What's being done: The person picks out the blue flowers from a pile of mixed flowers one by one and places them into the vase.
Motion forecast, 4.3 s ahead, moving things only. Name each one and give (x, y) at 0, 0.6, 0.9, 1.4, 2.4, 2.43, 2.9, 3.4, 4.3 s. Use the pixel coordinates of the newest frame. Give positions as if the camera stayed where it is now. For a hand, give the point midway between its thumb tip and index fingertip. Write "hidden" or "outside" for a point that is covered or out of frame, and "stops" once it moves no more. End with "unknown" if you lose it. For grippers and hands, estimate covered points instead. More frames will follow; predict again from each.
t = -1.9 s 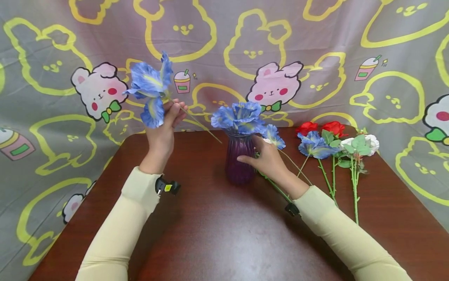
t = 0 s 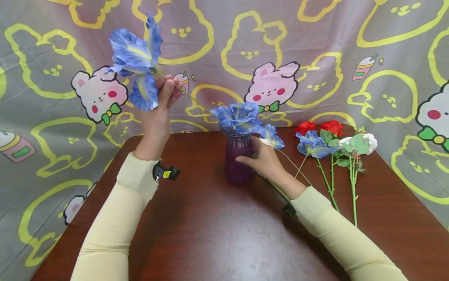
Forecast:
blue iris flower: (142, 65) (174, 72) (189, 77) (209, 84) (215, 88) (215, 89) (218, 90) (226, 93) (228, 95)
left hand: (172, 78) (194, 84) (206, 90) (220, 97) (218, 102) (218, 102) (218, 103) (220, 105) (219, 114)

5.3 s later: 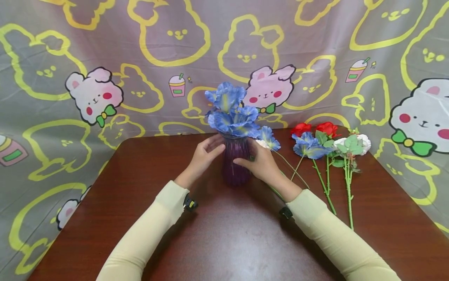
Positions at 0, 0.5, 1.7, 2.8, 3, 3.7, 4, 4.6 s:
left hand: (222, 141) (230, 142) stops
right hand: (238, 149) (238, 149) (251, 153) (298, 178) (299, 180) (300, 179) (301, 180) (301, 174)

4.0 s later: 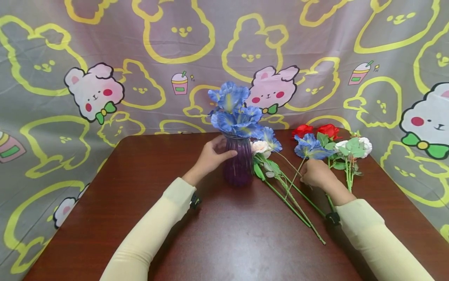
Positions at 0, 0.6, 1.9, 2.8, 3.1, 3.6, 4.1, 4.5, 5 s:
blue iris flower: (270, 140) (271, 137) (279, 107) (281, 67) (268, 66) (228, 76) (204, 91) (192, 102) (185, 115)
left hand: (233, 144) (232, 143) (233, 143) (233, 142) (233, 142) (233, 142) (217, 140) (210, 137) (206, 133)
right hand: (304, 182) (304, 176) (302, 158) (291, 139) (279, 140) (254, 146) (238, 155) (232, 159) (229, 165)

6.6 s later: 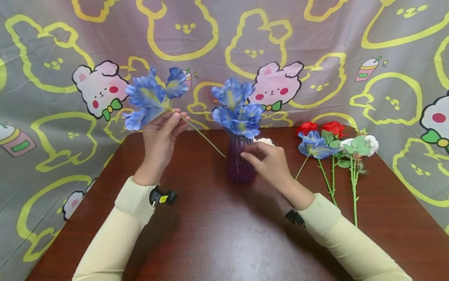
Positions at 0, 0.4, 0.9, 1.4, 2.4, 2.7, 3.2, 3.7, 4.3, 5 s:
blue iris flower: (156, 99) (141, 90) (124, 82) (119, 80) (154, 88) (170, 93) (187, 96) (197, 98) (206, 99) (211, 100)
left hand: (178, 111) (164, 101) (152, 89) (148, 86) (179, 95) (192, 100) (207, 106) (214, 108) (221, 110) (224, 111)
right hand: (243, 152) (252, 143) (247, 141) (241, 144) stops

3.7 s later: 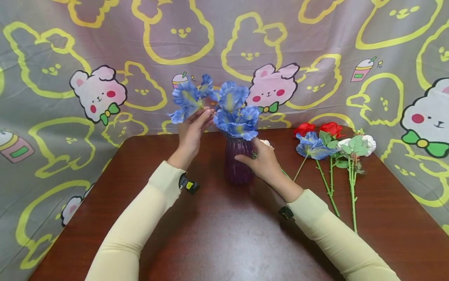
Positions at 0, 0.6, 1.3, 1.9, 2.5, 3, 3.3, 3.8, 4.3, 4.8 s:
blue iris flower: (192, 99) (202, 100) (207, 101) stops
left hand: (209, 108) (216, 111) (220, 111) (217, 112) (219, 130) (231, 139) stops
right hand: (239, 147) (238, 147) (238, 145) (238, 145) (238, 145) (238, 144) (238, 144) (238, 144) (239, 144) (259, 143)

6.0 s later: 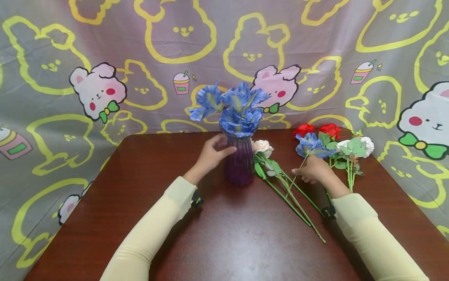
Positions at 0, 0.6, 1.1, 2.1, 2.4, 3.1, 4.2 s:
blue iris flower: (311, 147) (311, 147) (311, 143) (311, 100) (309, 90) (284, 89) (224, 112)
left hand: (232, 142) (234, 142) (233, 142) (233, 141) (232, 141) (232, 141) (220, 142)
right hand: (298, 176) (298, 179) (302, 176) (301, 147) (297, 139) (274, 143) (241, 156)

